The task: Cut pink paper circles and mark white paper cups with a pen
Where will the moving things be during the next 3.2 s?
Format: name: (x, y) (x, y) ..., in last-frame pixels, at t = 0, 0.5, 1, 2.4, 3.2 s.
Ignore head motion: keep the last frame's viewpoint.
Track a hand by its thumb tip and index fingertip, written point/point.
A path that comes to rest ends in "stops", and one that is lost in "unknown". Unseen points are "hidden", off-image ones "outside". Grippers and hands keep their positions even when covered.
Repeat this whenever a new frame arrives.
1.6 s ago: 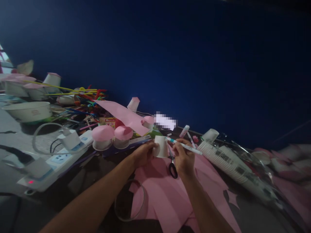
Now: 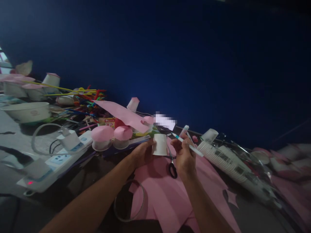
white pen with teal band: (188, 145) (182, 147) (180, 151) (181, 149) (181, 148)
left hand: (157, 142)/(163, 139) (159, 142)/(163, 138) (165, 149)/(164, 139) stops
right hand: (183, 140)/(182, 136) (178, 143)/(177, 137) (173, 146)/(169, 142) stops

